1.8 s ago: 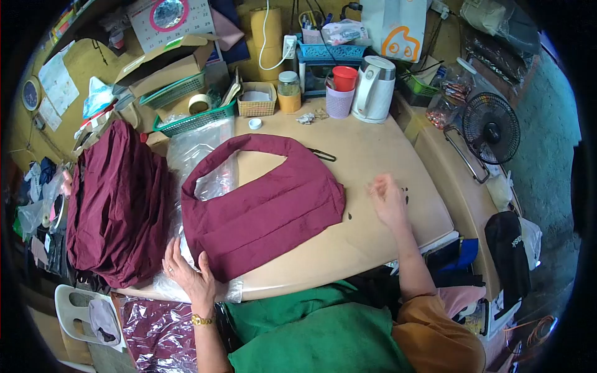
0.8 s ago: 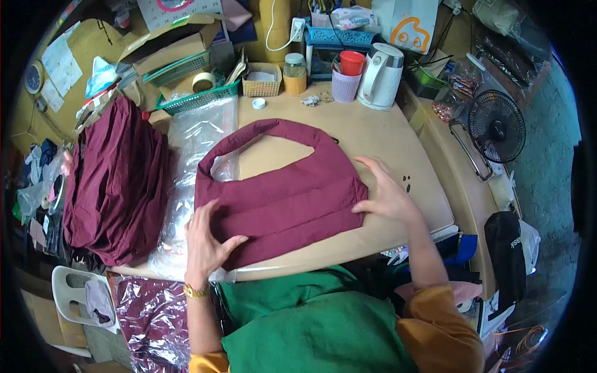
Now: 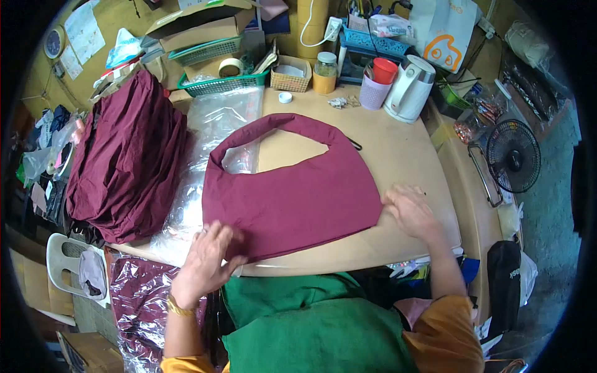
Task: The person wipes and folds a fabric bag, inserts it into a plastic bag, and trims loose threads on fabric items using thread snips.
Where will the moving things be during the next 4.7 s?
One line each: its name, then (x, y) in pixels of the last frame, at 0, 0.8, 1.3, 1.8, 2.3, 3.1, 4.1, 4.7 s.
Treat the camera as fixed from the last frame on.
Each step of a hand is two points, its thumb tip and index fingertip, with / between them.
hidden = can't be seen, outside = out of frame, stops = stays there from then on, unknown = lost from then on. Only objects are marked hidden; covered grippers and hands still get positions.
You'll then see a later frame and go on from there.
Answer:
maroon fabric shoulder bag: (294, 205) (295, 227) (292, 226) (293, 230) (296, 229) (295, 236) (283, 236) (294, 226)
right hand: (391, 217)/(390, 212) (320, 249)/(333, 211) (321, 198)/(326, 189) (320, 182)/(323, 176) (357, 169)/(354, 161) (356, 177)/(353, 168) (295, 164)/(300, 172) (338, 110)/(334, 102)

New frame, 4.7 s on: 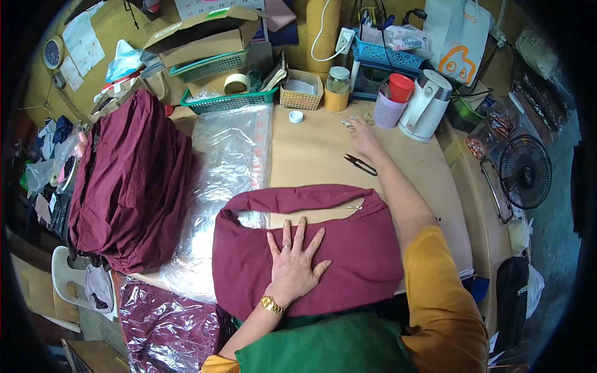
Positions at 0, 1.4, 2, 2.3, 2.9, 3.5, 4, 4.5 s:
maroon fabric shoulder bag: (310, 261) (305, 274) (303, 273) (302, 275) (301, 272) (304, 275) (304, 264) (299, 257)
small white wiping cloth: (348, 123) (298, 237) (310, 237) (304, 236) (293, 238) (300, 240) (304, 135) (292, 118)
left hand: (330, 262)/(321, 231) (335, 290)/(320, 251) (334, 290)/(312, 250) (333, 289)/(312, 248) (332, 290)/(312, 249) (333, 289)/(313, 250) (332, 283)/(313, 243) (324, 272)/(313, 242)
right hand: (352, 131)/(348, 122) (310, 238)/(306, 239) (316, 240)/(313, 237) (314, 238)/(310, 237) (305, 239)/(301, 238) (309, 241)/(304, 237) (302, 134)/(305, 132) (292, 109)/(293, 110)

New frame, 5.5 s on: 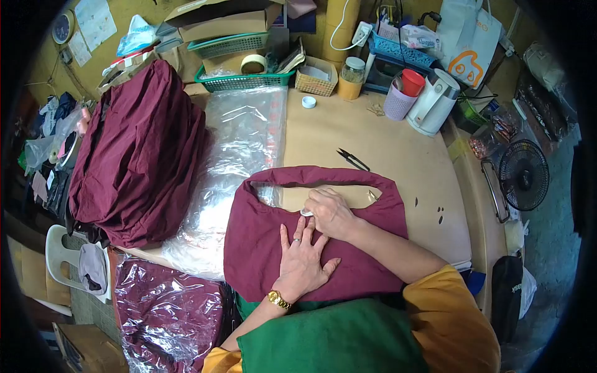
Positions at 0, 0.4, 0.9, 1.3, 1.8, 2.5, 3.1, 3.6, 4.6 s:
maroon fabric shoulder bag: (317, 252) (318, 252) (322, 254) (321, 260) (321, 260) (323, 256) (334, 258) stops
small white wiping cloth: (306, 212) (309, 211) (346, 203) (326, 223) (325, 220) (310, 152) (294, 223) (284, 209) (290, 226)
left hand: (338, 260)/(328, 231) (338, 260)/(327, 231) (319, 231)/(316, 208) (321, 253)/(315, 232) (320, 252)/(316, 231) (275, 184)/(275, 175) (293, 242)/(286, 201) (286, 241)/(279, 201) (288, 235)/(277, 202)
right hand: (313, 213)/(309, 210) (317, 210)/(313, 209) (346, 203)/(346, 200) (336, 224)/(328, 224) (333, 221)/(326, 221) (311, 151)/(311, 146) (303, 223)/(300, 222) (294, 205)/(288, 205) (292, 222)/(297, 221)

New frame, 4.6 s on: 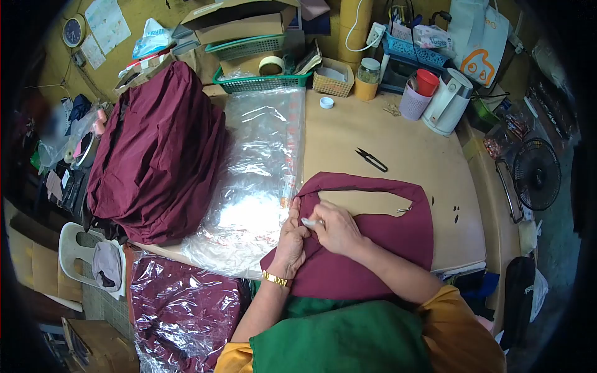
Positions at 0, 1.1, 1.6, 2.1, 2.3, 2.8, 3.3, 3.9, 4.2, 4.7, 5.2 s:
maroon fabric shoulder bag: (353, 256) (338, 262) (321, 266) (320, 268) (320, 267) (323, 266) (324, 261) (349, 221) (355, 228) (353, 228) (353, 236)
small white wiping cloth: (311, 223) (371, 139) (362, 169) (353, 205) (354, 184) (360, 161) (346, 119) stops
left hand: (308, 233)/(298, 200) (365, 225)/(365, 200) (343, 237)/(353, 215) (343, 238)/(356, 216) (343, 237)/(356, 215) (345, 235)/(354, 208) (347, 218)/(343, 200) (316, 260)/(324, 219) (274, 246)/(277, 244) (268, 274)/(277, 266) (317, 254)/(304, 221)
right hand: (313, 219)/(317, 218) (370, 137)/(367, 136) (367, 170)/(369, 166) (354, 202)/(358, 203) (361, 183)/(360, 185) (365, 163)/(365, 164) (341, 186)/(352, 165) (392, 220)/(388, 192) (418, 223)/(419, 214) (438, 230)/(436, 224) (389, 240)/(395, 214)

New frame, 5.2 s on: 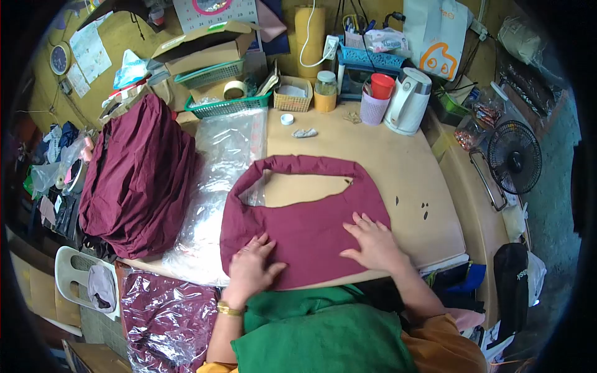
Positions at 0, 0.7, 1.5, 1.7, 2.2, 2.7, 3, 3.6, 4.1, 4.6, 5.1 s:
maroon fabric shoulder bag: (308, 241) (309, 231) (312, 249) (310, 246) (312, 222) (321, 214) stops
clear plastic bag: hidden hidden hidden hidden hidden (213, 206) (211, 209) (210, 201) (215, 199) (214, 202) (207, 220)
left hand: (278, 260)/(264, 230) (224, 197)/(219, 200) (281, 198)/(282, 178) (278, 195)/(274, 177) (327, 245)/(312, 209) (202, 246)/(195, 227) (178, 221)/(176, 222) (232, 224)/(220, 201) (211, 208)/(210, 206) (189, 247)/(198, 248) (177, 272)/(179, 277)
right hand: (347, 242)/(351, 217) (379, 180)/(385, 179) (312, 197)/(305, 176) (314, 191)/(317, 180) (308, 197)/(308, 165) (342, 232)/(349, 203) (221, 243)/(215, 220) (227, 237)/(228, 234) (223, 250)/(218, 245) (210, 243)/(204, 237) (208, 240)/(201, 233)

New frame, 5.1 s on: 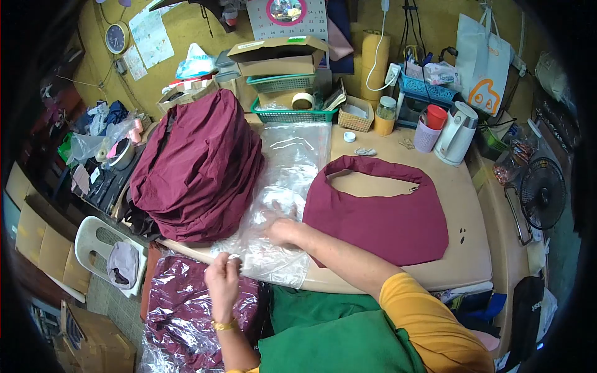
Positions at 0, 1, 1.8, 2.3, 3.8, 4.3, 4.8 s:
clear plastic bag: (271, 216) (243, 270) (314, 287) (334, 278) (355, 278) (346, 280) (354, 269)
left hand: (233, 260)/(233, 265) (331, 276)/(325, 268) (346, 251)/(342, 245) (336, 229)/(329, 232) (312, 285)/(320, 281) (278, 248)/(285, 245) (288, 264)/(294, 255)
right hand: (266, 236)/(259, 228) (316, 245)/(315, 244) (368, 244)/(377, 241) (379, 235)/(385, 233) (441, 207)/(434, 213) (407, 266)/(411, 269) (433, 233)/(425, 243)

